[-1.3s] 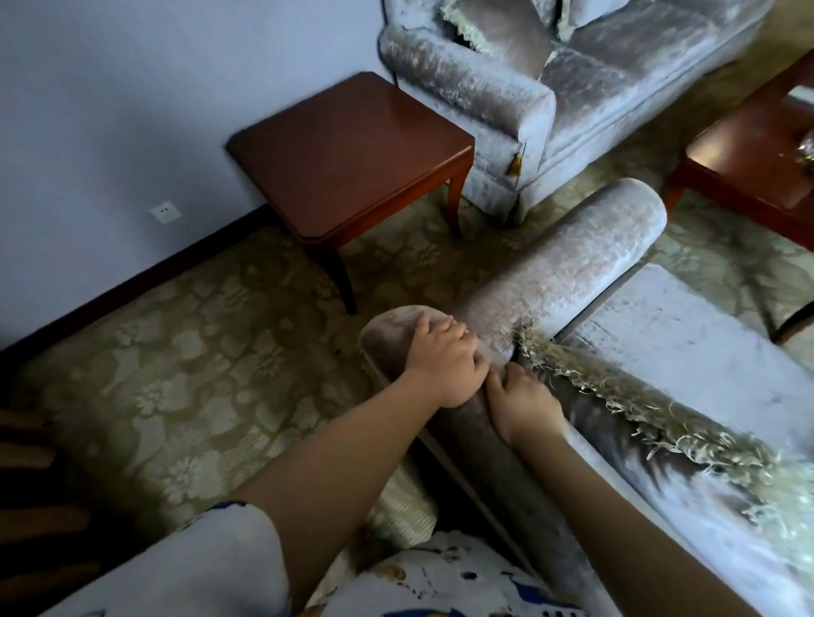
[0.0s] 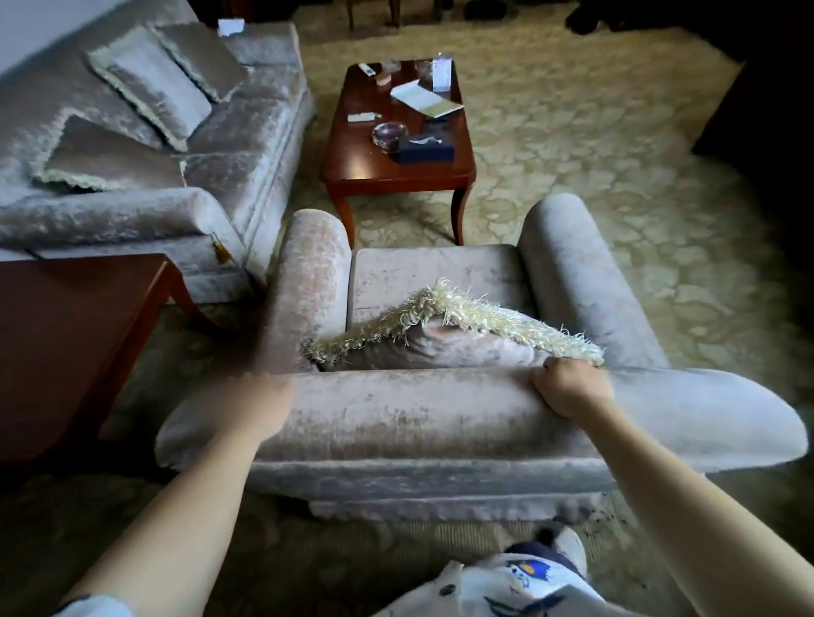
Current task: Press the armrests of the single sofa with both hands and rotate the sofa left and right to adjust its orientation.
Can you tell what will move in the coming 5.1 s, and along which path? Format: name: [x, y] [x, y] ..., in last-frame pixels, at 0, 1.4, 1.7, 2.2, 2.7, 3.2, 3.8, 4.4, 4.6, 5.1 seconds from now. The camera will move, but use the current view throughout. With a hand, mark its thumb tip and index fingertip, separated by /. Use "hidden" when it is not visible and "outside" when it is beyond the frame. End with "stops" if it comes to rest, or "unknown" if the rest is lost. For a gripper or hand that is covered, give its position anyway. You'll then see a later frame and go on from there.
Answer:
grey velvet armchair: [452, 356] [531, 315] [531, 317] [536, 333] [513, 346] [447, 345] [421, 314] [429, 336] [429, 343] [451, 341]
left hand: [285, 378]/[262, 371] [660, 364]/[627, 383] [646, 343]/[625, 354] [658, 342]/[633, 347] [446, 373]/[423, 362] [320, 379]/[309, 363] [310, 349]/[298, 359] [337, 362]/[316, 356] [389, 373]/[372, 362] [405, 353]/[371, 355]
right hand: [538, 367]/[549, 373] [659, 355]/[647, 361] [681, 340]/[670, 353] [693, 344]/[687, 349] [447, 353]/[449, 355] [324, 369]/[339, 370] [320, 348]/[337, 357] [424, 346]/[435, 344] [440, 349]/[457, 354] [455, 359]/[464, 362]

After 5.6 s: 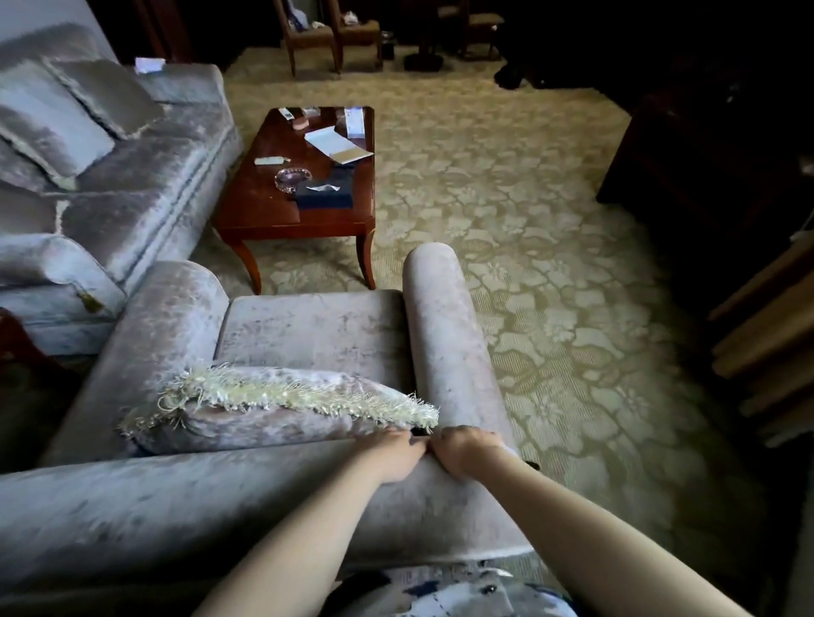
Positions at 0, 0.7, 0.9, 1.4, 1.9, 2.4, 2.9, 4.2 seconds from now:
grey velvet armchair: [299, 413] [321, 380] [314, 397] [295, 411] [245, 437] [191, 422] [176, 370] [243, 415]
left hand: [419, 438]/[408, 432] [442, 413]/[431, 426] [430, 413]/[421, 418] [423, 425]/[406, 432] [161, 448]/[152, 444] [37, 472]/[48, 454] [30, 437]/[25, 429] [219, 440]/[192, 426]
right hand: [430, 435]/[442, 437] [447, 404]/[448, 415] [450, 422]/[457, 434] [468, 428]/[475, 439] [166, 439]/[186, 425] [56, 463]/[94, 458] [48, 434]/[80, 439] [225, 470]/[247, 431]

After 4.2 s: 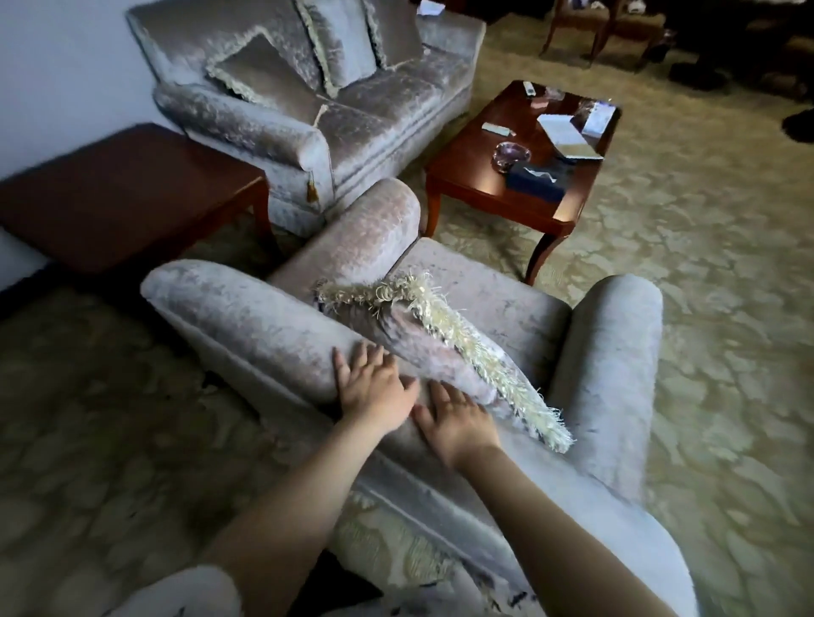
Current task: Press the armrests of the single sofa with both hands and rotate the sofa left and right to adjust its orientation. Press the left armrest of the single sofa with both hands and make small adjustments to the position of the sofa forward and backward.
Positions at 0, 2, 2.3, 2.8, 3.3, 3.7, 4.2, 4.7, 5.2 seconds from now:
grey velvet armchair: [439, 363] [533, 354] [506, 339] [493, 334] [489, 335] [457, 340] [449, 326] [436, 323] [443, 330]
left hand: [414, 374]/[391, 348] [439, 403]/[365, 456] [436, 404]/[364, 456] [429, 405]/[367, 464] [425, 407]/[368, 461] [419, 407]/[357, 468] [393, 379]/[344, 428] [379, 364]/[332, 410] [399, 407]/[357, 437]
right hand: [415, 403]/[432, 378] [548, 507]/[504, 448] unknown

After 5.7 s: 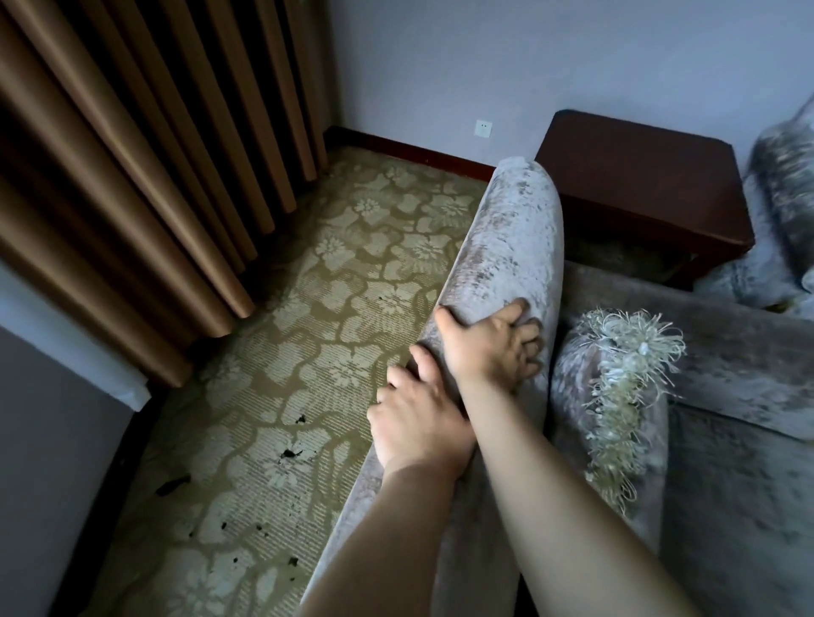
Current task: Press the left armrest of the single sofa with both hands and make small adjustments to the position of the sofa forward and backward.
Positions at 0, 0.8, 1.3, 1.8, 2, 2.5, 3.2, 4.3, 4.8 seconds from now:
grey velvet armchair: [598, 439] [574, 387] [561, 405] [565, 426] [570, 422] [604, 416] [618, 419] [630, 413] [615, 420]
left hand: [454, 385]/[408, 337] [458, 325]/[413, 281] [456, 325]/[411, 283] [460, 330]/[415, 287] [459, 334]/[413, 288] [488, 337]/[423, 290] [490, 340]/[440, 303] [467, 330]/[439, 294] [469, 347]/[446, 321]
right hand: [437, 307]/[527, 303] [447, 261]/[523, 265] [448, 258]/[523, 263] [448, 258]/[520, 268] [446, 260]/[523, 269] [460, 263]/[533, 266] [475, 273]/[540, 274] [475, 266]/[532, 268] [474, 277]/[534, 273]

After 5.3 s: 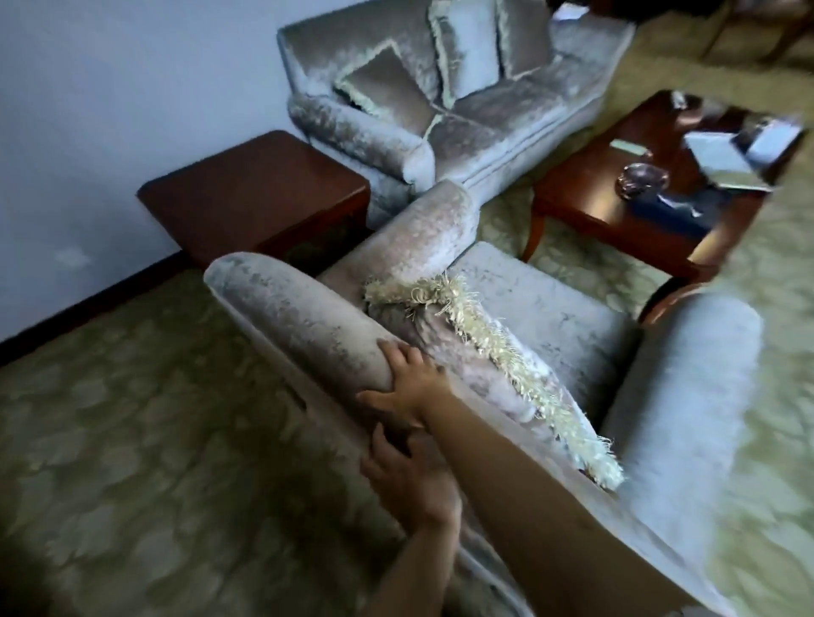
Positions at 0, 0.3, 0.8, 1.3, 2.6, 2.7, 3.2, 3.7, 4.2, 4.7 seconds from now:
grey velvet armchair: [490, 375] [465, 369] [449, 317] [420, 306] [448, 307] [446, 306] [434, 303] [451, 313] [459, 328] [475, 324]
left hand: [406, 444]/[376, 438] [344, 344]/[324, 318] [352, 336]/[346, 322] [346, 291]/[348, 293] [357, 272]/[350, 279] [354, 269]/[345, 277] [351, 275]/[344, 284] [381, 293]/[376, 287] [442, 360]/[442, 341] [450, 359]/[441, 337]
right hand: [357, 396]/[380, 338] [356, 388]/[381, 335] [367, 361]/[385, 328] [366, 304]/[380, 322] [365, 280]/[380, 298] [362, 277]/[377, 297] [370, 281]/[377, 294] [390, 318]/[410, 329] [483, 383]/[517, 406] [480, 384]/[515, 409]

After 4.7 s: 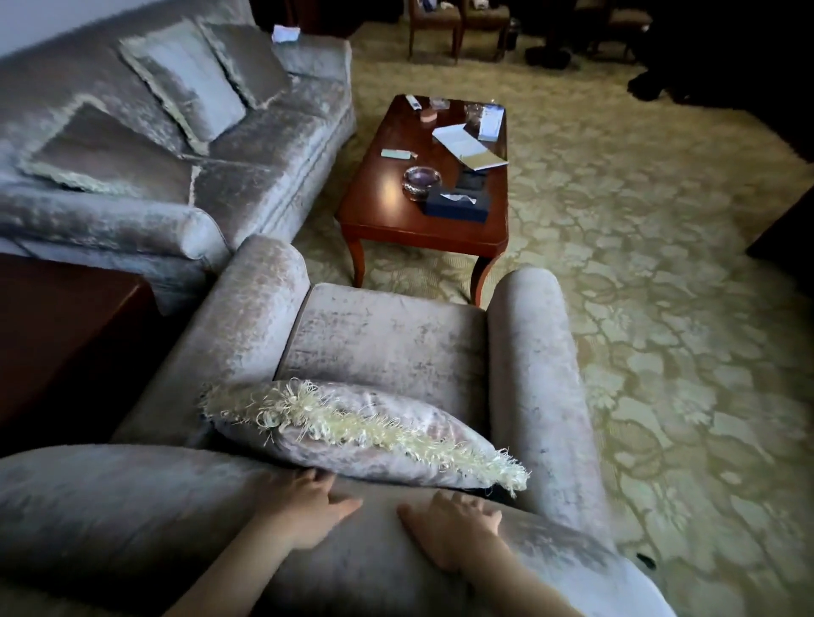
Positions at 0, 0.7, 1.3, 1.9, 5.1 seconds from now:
grey velvet armchair: [362, 433] [365, 446] [345, 436] [347, 434] [377, 453]
left hand: [360, 497]/[333, 464] [368, 502]/[359, 472] [274, 483]/[260, 460] [274, 479]/[272, 459] [462, 538]/[446, 491]
right hand: [405, 506]/[445, 494] [445, 489]/[468, 490] [443, 483]/[463, 488] [525, 486]/[552, 490] [575, 541]/[591, 547]

